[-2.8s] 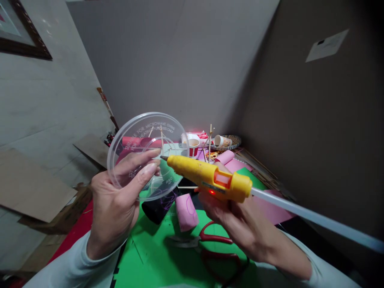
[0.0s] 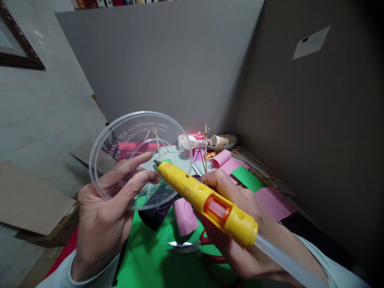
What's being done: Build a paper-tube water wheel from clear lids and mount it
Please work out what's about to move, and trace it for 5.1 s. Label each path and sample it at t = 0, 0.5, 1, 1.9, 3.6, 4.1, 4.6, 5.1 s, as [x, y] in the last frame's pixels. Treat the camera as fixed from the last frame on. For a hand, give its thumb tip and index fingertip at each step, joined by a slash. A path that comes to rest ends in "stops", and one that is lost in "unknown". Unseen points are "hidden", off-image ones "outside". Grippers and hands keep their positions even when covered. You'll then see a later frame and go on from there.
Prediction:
yellow hot glue gun: [202, 201] [201, 198] [201, 196] [200, 196] [198, 195] [202, 190] [199, 197] [204, 196]
left hand: [153, 169]/[149, 156] [152, 171]/[152, 159] [153, 170]/[152, 158] [155, 169]/[154, 158] [153, 172]/[154, 160] [155, 171]/[154, 157] [155, 171]/[156, 159] [153, 169]/[163, 168]

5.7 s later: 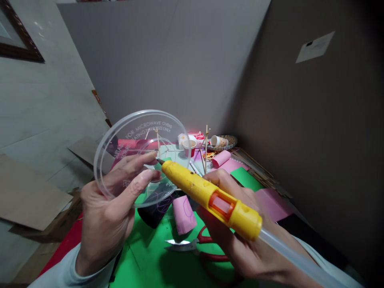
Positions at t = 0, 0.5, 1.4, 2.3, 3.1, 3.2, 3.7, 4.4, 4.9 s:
clear round plastic lid: [142, 158] [143, 159] [143, 159] [143, 160] [147, 161] [150, 162] [151, 165] [147, 162] [151, 166]
yellow hot glue gun: [207, 198] [206, 197] [206, 191] [206, 182] [207, 184] [203, 194] [203, 201] [212, 170] [205, 194]
left hand: [157, 168]/[157, 157] [157, 167]/[155, 155] [156, 170]/[155, 155] [152, 168]/[161, 164] [156, 167]/[160, 156] [158, 168]/[162, 157] [162, 168]/[166, 158] [155, 167]/[160, 155] [162, 169]/[167, 159]
right hand: [208, 224]/[202, 214] [209, 226]/[204, 217] [206, 214]/[200, 214] [203, 202]/[199, 210] [205, 202]/[199, 201] [208, 206]/[199, 198] [210, 205]/[202, 194] [203, 192]/[224, 216] [213, 201]/[204, 195]

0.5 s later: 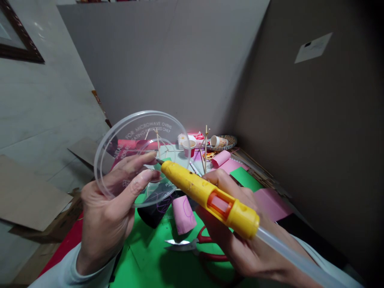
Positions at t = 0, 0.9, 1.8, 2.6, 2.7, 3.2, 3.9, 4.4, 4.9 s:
clear round plastic lid: [142, 159] [143, 159] [143, 160] [147, 161] [149, 163] [151, 166] [147, 162] [150, 166] [140, 163]
yellow hot glue gun: [206, 197] [205, 191] [205, 182] [206, 184] [202, 194] [202, 200] [211, 170] [204, 194] [207, 171]
left hand: [157, 168]/[155, 155] [156, 170]/[154, 155] [152, 168]/[160, 164] [156, 167]/[160, 156] [158, 168]/[162, 157] [162, 168]/[165, 158] [154, 167]/[159, 155] [162, 170]/[166, 159] [151, 172]/[153, 158]
right hand: [208, 226]/[203, 216] [206, 214]/[199, 214] [203, 202]/[199, 210] [204, 202]/[199, 201] [208, 205]/[198, 198] [209, 205]/[201, 194] [202, 192]/[223, 216] [213, 201]/[204, 195] [201, 189]/[220, 215]

